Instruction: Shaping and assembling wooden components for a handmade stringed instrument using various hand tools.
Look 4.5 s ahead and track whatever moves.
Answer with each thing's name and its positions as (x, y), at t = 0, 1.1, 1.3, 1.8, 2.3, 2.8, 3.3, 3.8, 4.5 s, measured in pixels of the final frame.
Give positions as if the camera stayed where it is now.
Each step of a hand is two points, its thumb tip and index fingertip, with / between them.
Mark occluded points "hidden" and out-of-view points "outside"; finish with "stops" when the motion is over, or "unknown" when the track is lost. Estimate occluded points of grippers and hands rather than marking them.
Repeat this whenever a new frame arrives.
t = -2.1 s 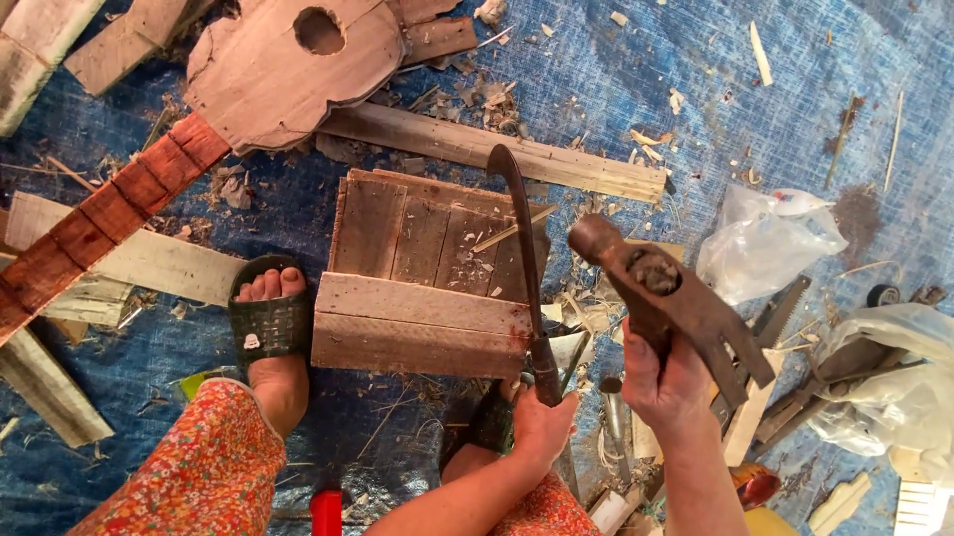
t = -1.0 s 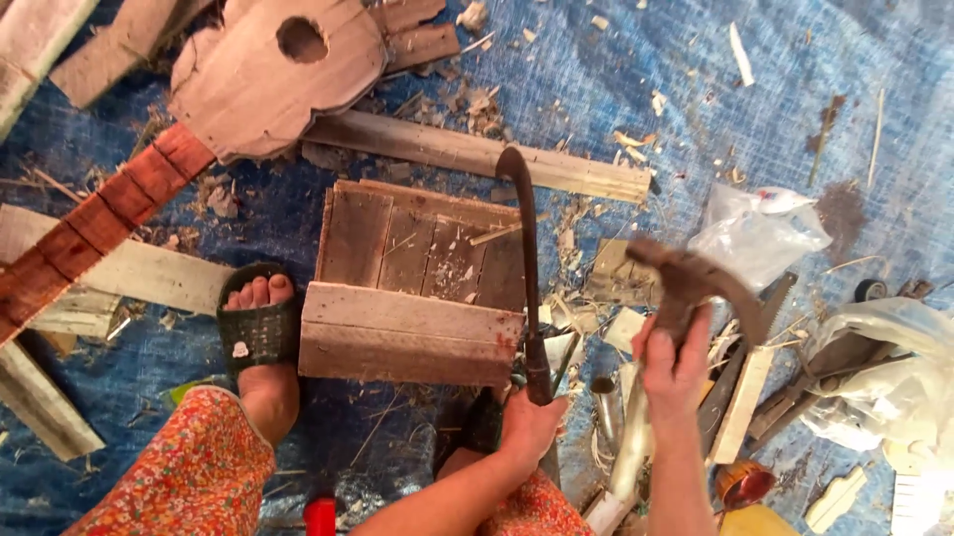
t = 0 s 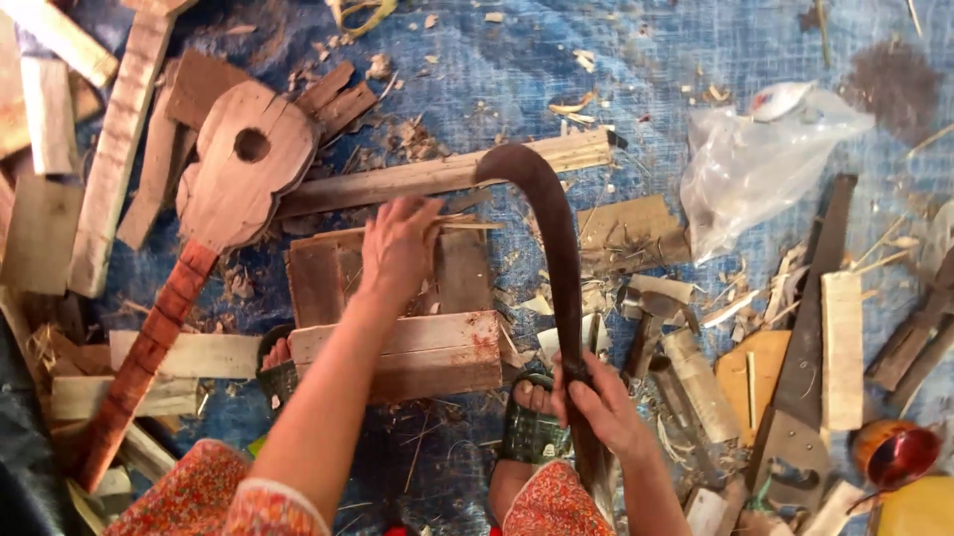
curved sickle knife: (568, 305) (500, 288) (500, 287) (506, 285) (493, 290) (500, 290) (498, 279) stops
left hand: (433, 228)/(443, 213) (454, 244)/(451, 240) (454, 247)/(449, 238) (547, 423)/(555, 407) (587, 414)/(582, 414) (452, 258)/(450, 242) (461, 236)/(460, 234) (459, 237)/(456, 237) (517, 357)/(515, 352)
right hand: (570, 385)/(554, 352) (516, 340)/(516, 302) (517, 342)/(518, 300) (519, 339)/(519, 294) (503, 343)/(507, 300) (516, 337)/(520, 299) stops

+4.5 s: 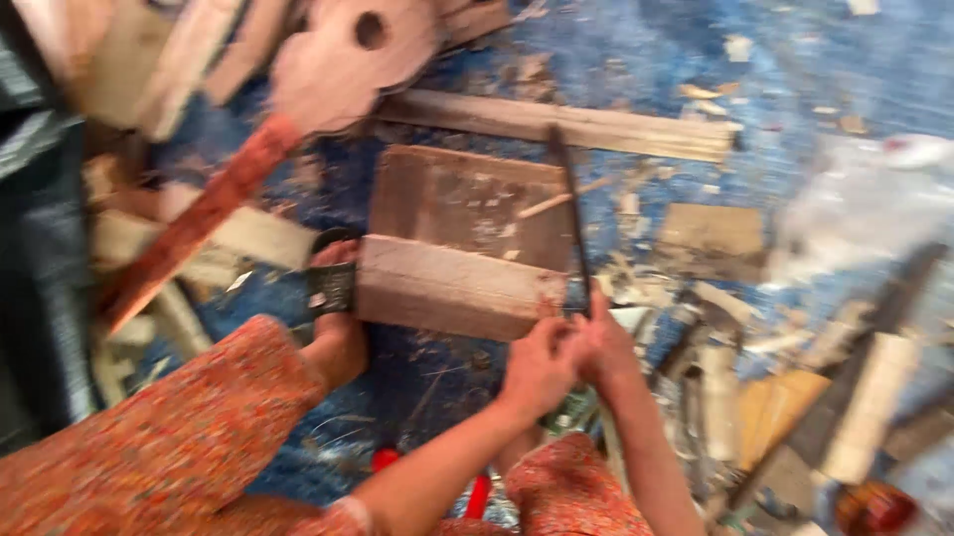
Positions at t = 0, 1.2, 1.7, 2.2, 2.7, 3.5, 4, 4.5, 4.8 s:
curved sickle knife: (580, 261) (590, 252) (594, 246) (589, 252) (587, 244) (584, 246) (593, 246) (584, 245) (585, 247)
left hand: (580, 343)/(575, 337) (551, 209)/(552, 214) (549, 210)/(552, 214) (551, 209)/(555, 213) (551, 208)/(555, 211) (548, 298)/(561, 299) (552, 207)/(555, 210) stops
right hand: (576, 320)/(590, 284) (590, 316)/(602, 274) (595, 304)/(602, 261) (586, 300)/(599, 257) (586, 300)/(598, 255) (583, 293)/(595, 251) (590, 296)/(605, 250) (586, 298)/(597, 253) (586, 297)/(597, 253)

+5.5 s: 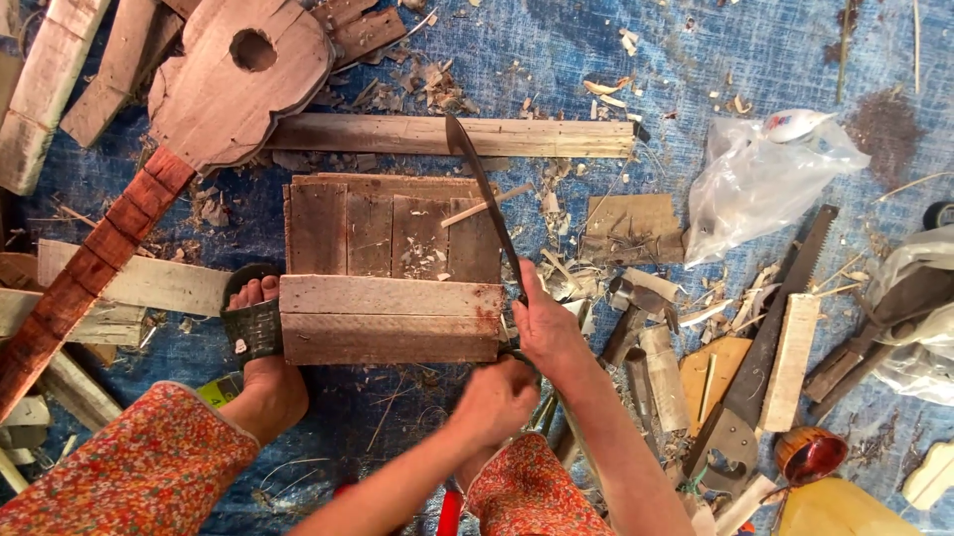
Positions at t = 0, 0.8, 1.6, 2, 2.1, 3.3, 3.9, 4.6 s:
claw hammer: (625, 328) (632, 325) (672, 305) (593, 236) (654, 275) (541, 245) (628, 385) (628, 385)
curved sickle knife: (510, 253) (511, 268) (514, 256) (511, 258) (509, 258) (511, 257) (547, 270) (612, 367)
small thin wooden stick: (483, 207) (483, 207) (483, 207) (483, 207) (483, 207) (483, 207) (508, 221) (586, 385)
left hand: (529, 390)/(535, 376) (566, 361)/(555, 358) (568, 356)/(559, 354) (565, 360)/(557, 361) (564, 358)/(555, 358) (556, 361)/(551, 356) (574, 411)/(566, 400) (593, 443)/(587, 421)
right hand: (515, 308)/(524, 258) (600, 366)/(645, 343) (624, 336)/(622, 304) (581, 281)/(597, 233) (616, 315)/(627, 289) (556, 300)/(555, 259) (648, 439)/(657, 412) (561, 442)/(558, 413)

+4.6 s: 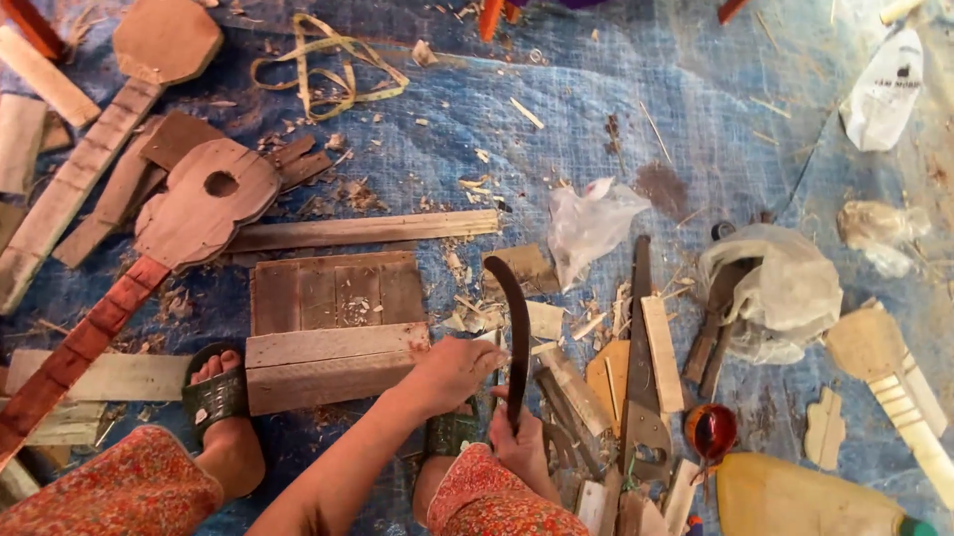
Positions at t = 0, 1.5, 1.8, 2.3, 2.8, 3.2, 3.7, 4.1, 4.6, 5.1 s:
small thin wooden stick: (498, 351) (481, 345) (481, 343) (480, 341) (472, 339) (484, 323) (477, 317) (458, 288) (409, 273) (408, 280)
wooden guitar with red neck: (179, 231) (179, 231) (179, 231) (166, 260) (199, 235) (253, 253) (309, 325) (309, 330) (320, 325) (322, 321)
left hand: (499, 358)/(496, 357) (472, 352)/(480, 343) (447, 373)/(466, 324) (117, 293)/(94, 270) (160, 287)/(156, 244) (197, 291)/(211, 311) (257, 353)/(279, 319) (268, 381)/(275, 323) (280, 384)/(288, 327) (301, 356)/(305, 293)
right hand: (498, 414)/(490, 393) (562, 384)/(570, 358) (459, 393)/(445, 359) (492, 348)/(484, 334) (483, 354)/(474, 344) (502, 334)/(490, 330) (489, 327)/(480, 320) (459, 314)/(454, 304) (415, 284)/(416, 273) (410, 295)/(408, 276)

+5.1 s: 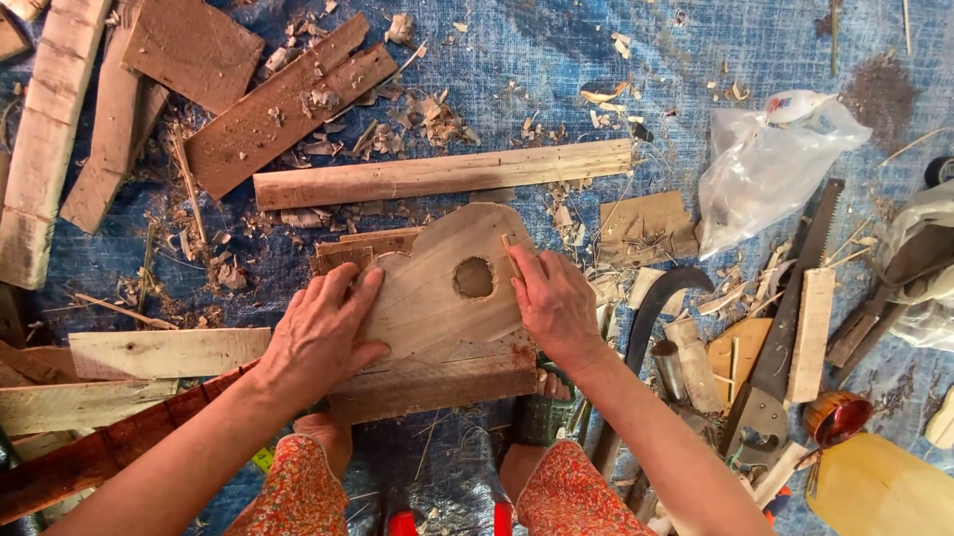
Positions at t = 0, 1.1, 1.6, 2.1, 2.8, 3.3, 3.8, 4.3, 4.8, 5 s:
curved sickle knife: (635, 360) (635, 360) (635, 360) (635, 360) (635, 360) (637, 363) (640, 363) (681, 479) outside outside
small thin wooden stick: (510, 253) (509, 258) (507, 264) (508, 265) (508, 265) (503, 263) (312, 337) outside outside outside
wooden guitar with red neck: (402, 308) (389, 320) (392, 321) (364, 238) stops
left hand: (381, 351)/(377, 269) (315, 402)/(302, 315) (314, 404)/(305, 324) (303, 398)/(284, 305) (413, 301)/(424, 280) (491, 262)/(494, 259) (471, 239)/(458, 230) outside outside outside
right hand: (513, 274)/(510, 246) (507, 292)/(498, 223) (499, 295)/(496, 232) (527, 296)/(524, 230) (663, 356)/(669, 336) (616, 366)/(648, 344) (630, 370)/(641, 346) unknown

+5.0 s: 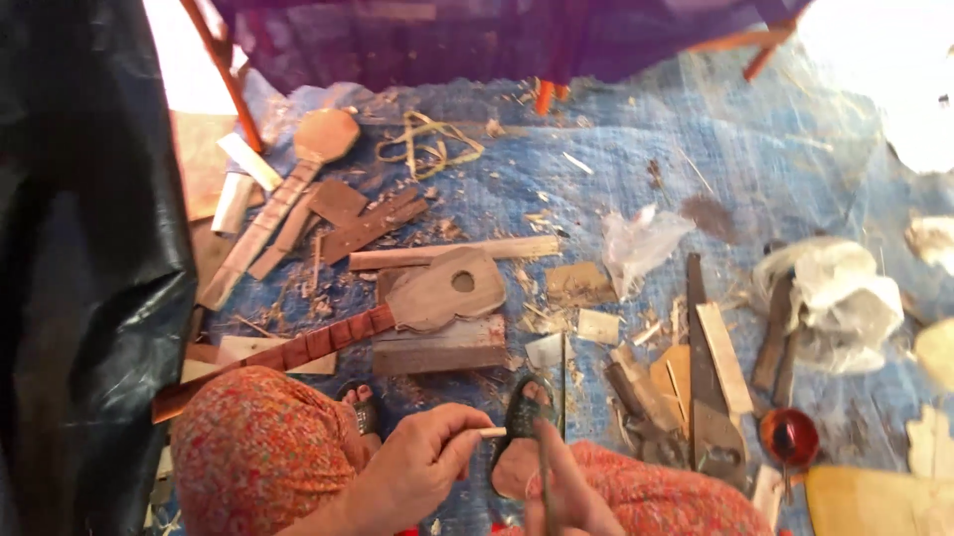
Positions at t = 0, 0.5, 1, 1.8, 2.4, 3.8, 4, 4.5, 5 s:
curved sickle knife: (546, 469) (505, 457) (493, 461) (487, 488) (518, 465) (556, 464) (550, 460) (589, 447) (527, 456)
small thin wooden stick: (489, 432) (512, 436) (509, 440) (508, 456) (526, 466) (523, 457) (524, 459) (510, 434) (527, 434)
left hand: (476, 439)/(491, 440) (492, 435)/(509, 442) (490, 445)/(508, 449) (505, 457)/(509, 463) (509, 469)/(523, 465) (523, 464)/(527, 462) (524, 466)/(527, 461) (520, 443)/(514, 432) (524, 440)/(538, 444)
right hand: (533, 499)/(548, 432) (487, 508)/(526, 424) (473, 528)/(513, 441) (499, 507)/(493, 470) (496, 522)/(513, 454) (585, 510)/(529, 460) (577, 500)/(524, 441) (603, 496)/(579, 413) (509, 514)/(533, 430)

